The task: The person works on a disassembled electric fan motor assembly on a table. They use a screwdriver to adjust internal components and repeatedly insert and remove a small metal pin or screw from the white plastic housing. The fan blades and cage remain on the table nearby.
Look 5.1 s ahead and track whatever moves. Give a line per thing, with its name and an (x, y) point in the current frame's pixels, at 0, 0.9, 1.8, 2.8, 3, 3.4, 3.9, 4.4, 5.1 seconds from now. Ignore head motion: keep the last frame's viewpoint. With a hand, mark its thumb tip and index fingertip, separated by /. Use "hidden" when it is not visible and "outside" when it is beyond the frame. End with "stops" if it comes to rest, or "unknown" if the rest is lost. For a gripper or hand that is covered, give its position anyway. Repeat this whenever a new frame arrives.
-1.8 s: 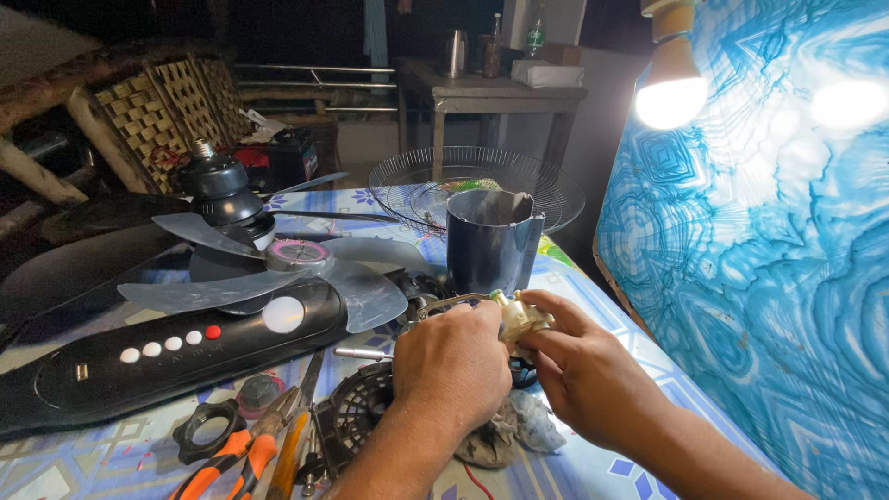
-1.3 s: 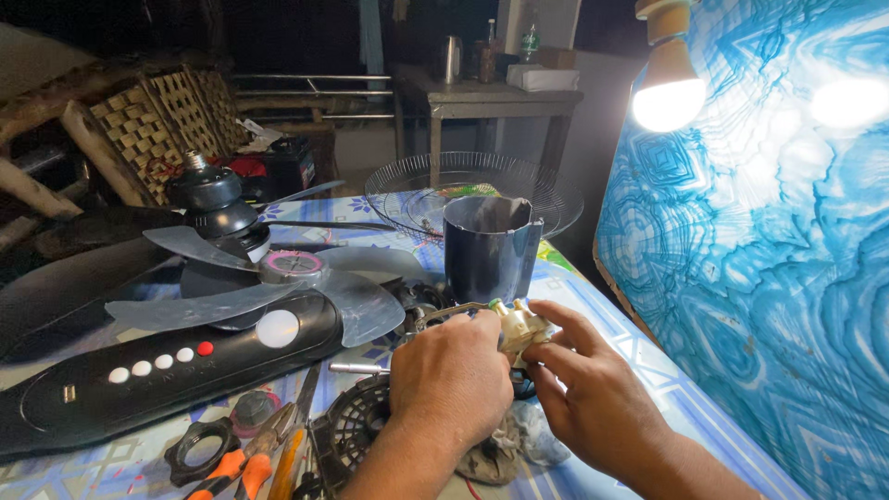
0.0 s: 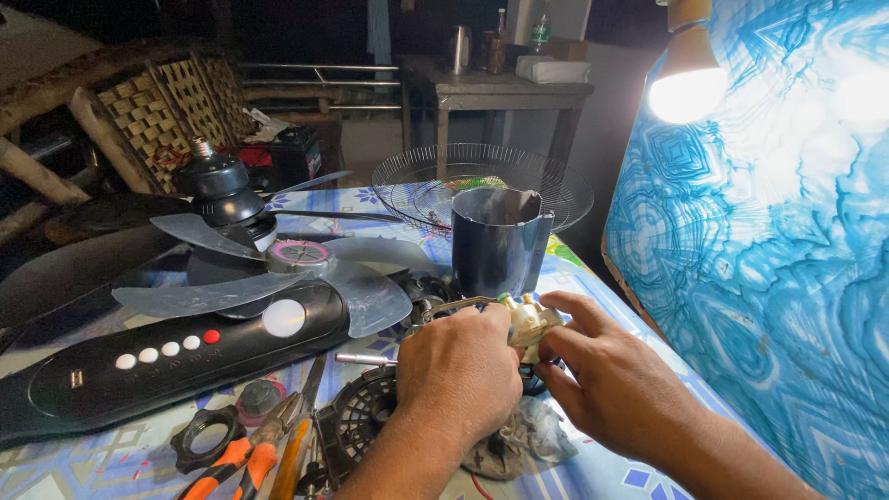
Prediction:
right hand: (544, 375)/(541, 352) (547, 376)/(538, 359) (545, 376)/(546, 333) (545, 377)/(544, 362) (549, 376)/(543, 358) (543, 379)/(540, 354) (560, 382)/(532, 356) (551, 369)/(541, 348) (553, 372)/(541, 351)

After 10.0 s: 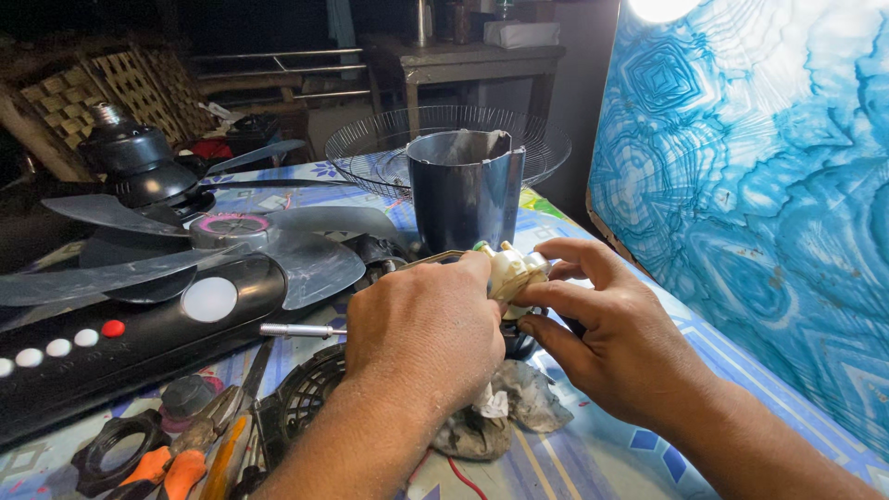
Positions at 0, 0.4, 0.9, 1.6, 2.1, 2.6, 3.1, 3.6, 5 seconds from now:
white plastic fan gearbox with black motor cover: (514, 276) (515, 275) (517, 282) (515, 281) (518, 280) (519, 277) (514, 276) (510, 271) (515, 302)
right hand: (525, 333)/(515, 302) (533, 327)/(533, 311) (527, 333)/(527, 315) (526, 333)/(526, 317) (527, 328)/(527, 311) (528, 332)/(519, 306) (528, 325)/(515, 310) (535, 322)/(530, 304) (551, 266)/(537, 257)

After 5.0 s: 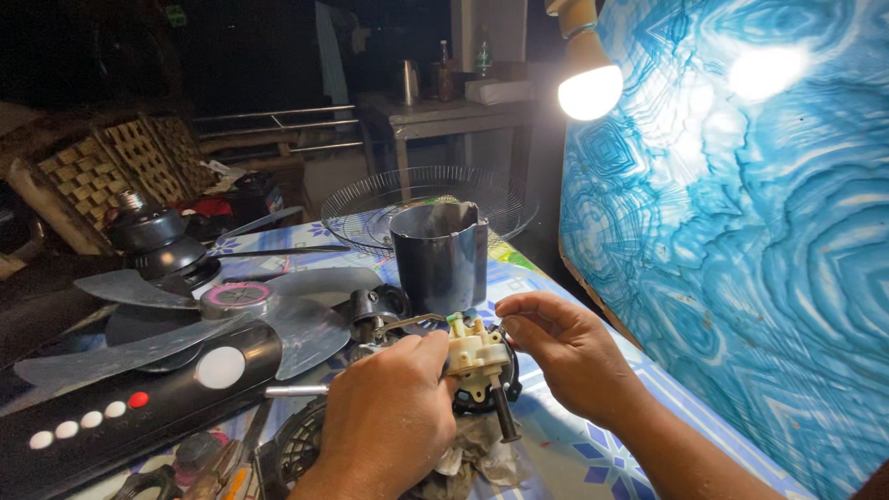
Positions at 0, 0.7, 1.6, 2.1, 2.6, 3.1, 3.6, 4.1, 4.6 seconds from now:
left hand: (456, 383)/(443, 358) (450, 387)/(439, 369) (450, 391)/(433, 376) (445, 396)/(433, 377) (450, 396)/(431, 383) (452, 403)/(435, 376) (451, 405)/(435, 376) (443, 398)/(451, 369) (455, 392)/(441, 364)
right hand: (508, 325)/(498, 317) (509, 334)/(499, 323) (503, 348)/(492, 336) (510, 354)/(494, 345) (509, 351)/(497, 344) (507, 353)/(498, 350) (505, 360)/(493, 356) (506, 339)/(492, 336) (513, 326)/(505, 323)

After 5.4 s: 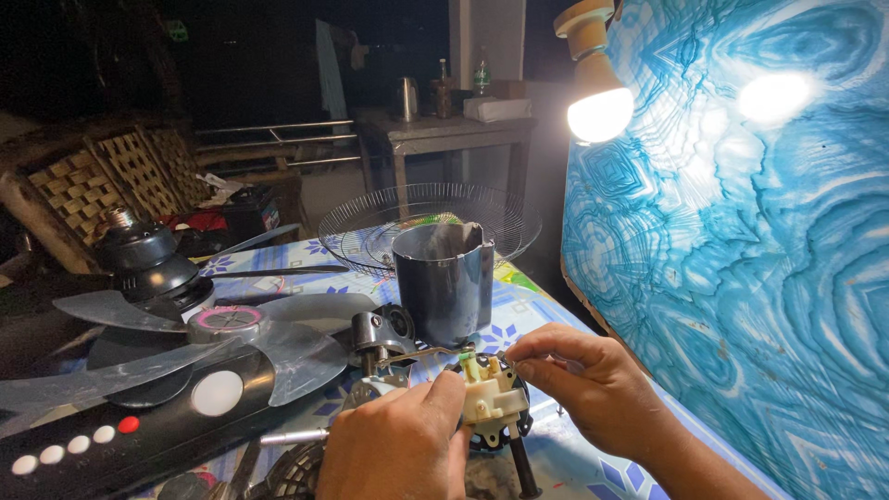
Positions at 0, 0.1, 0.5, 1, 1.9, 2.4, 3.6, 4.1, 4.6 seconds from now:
left hand: (466, 440)/(452, 401) (468, 441)/(454, 401) (465, 448)/(453, 400) (471, 426)/(451, 336) (451, 449)/(484, 353) (456, 451)/(485, 357) (459, 434)/(479, 354) (453, 427)/(477, 351) (457, 433)/(478, 350)
right hand: (522, 369)/(512, 362) (524, 364)/(514, 358) (514, 359)/(503, 365) (518, 347)/(505, 352) (509, 347)/(493, 352) (506, 346)/(491, 352) (513, 379)/(507, 363) (519, 383)/(503, 373) (512, 381)/(501, 374)

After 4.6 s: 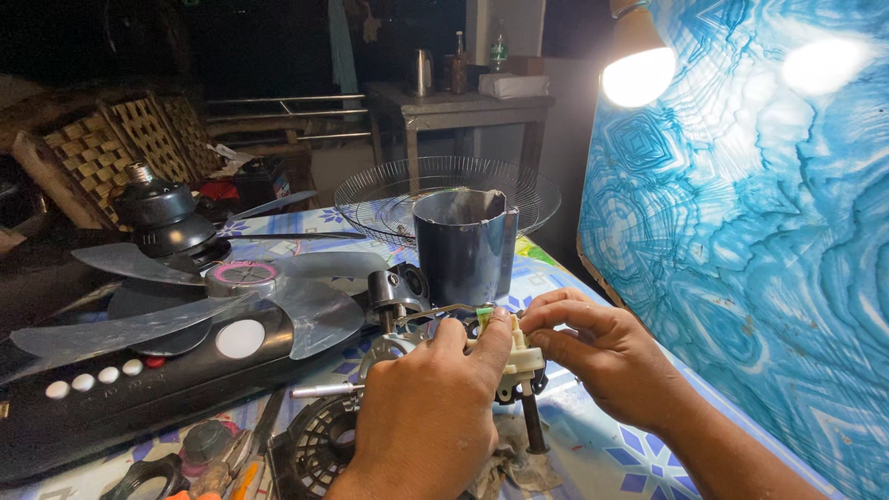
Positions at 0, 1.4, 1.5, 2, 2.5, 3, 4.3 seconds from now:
white plastic fan gearbox with black motor cover: (517, 356) (512, 360) (513, 362) (511, 361) (495, 368) (500, 366) (494, 361)
black-handled screwdriver: hidden hidden hidden hidden (395, 311) (433, 252) (430, 268)
left hand: (477, 389)/(501, 308) (468, 395)/(494, 313) (470, 394)/(496, 311) (470, 390)/(495, 308) (437, 307)/(418, 294) (461, 234)/(443, 223) (459, 277)/(448, 268)
right hand: (534, 341)/(522, 335) (536, 352)/(524, 327) (536, 350)/(525, 327) (536, 349)/(505, 315) (531, 349)/(502, 326) stops

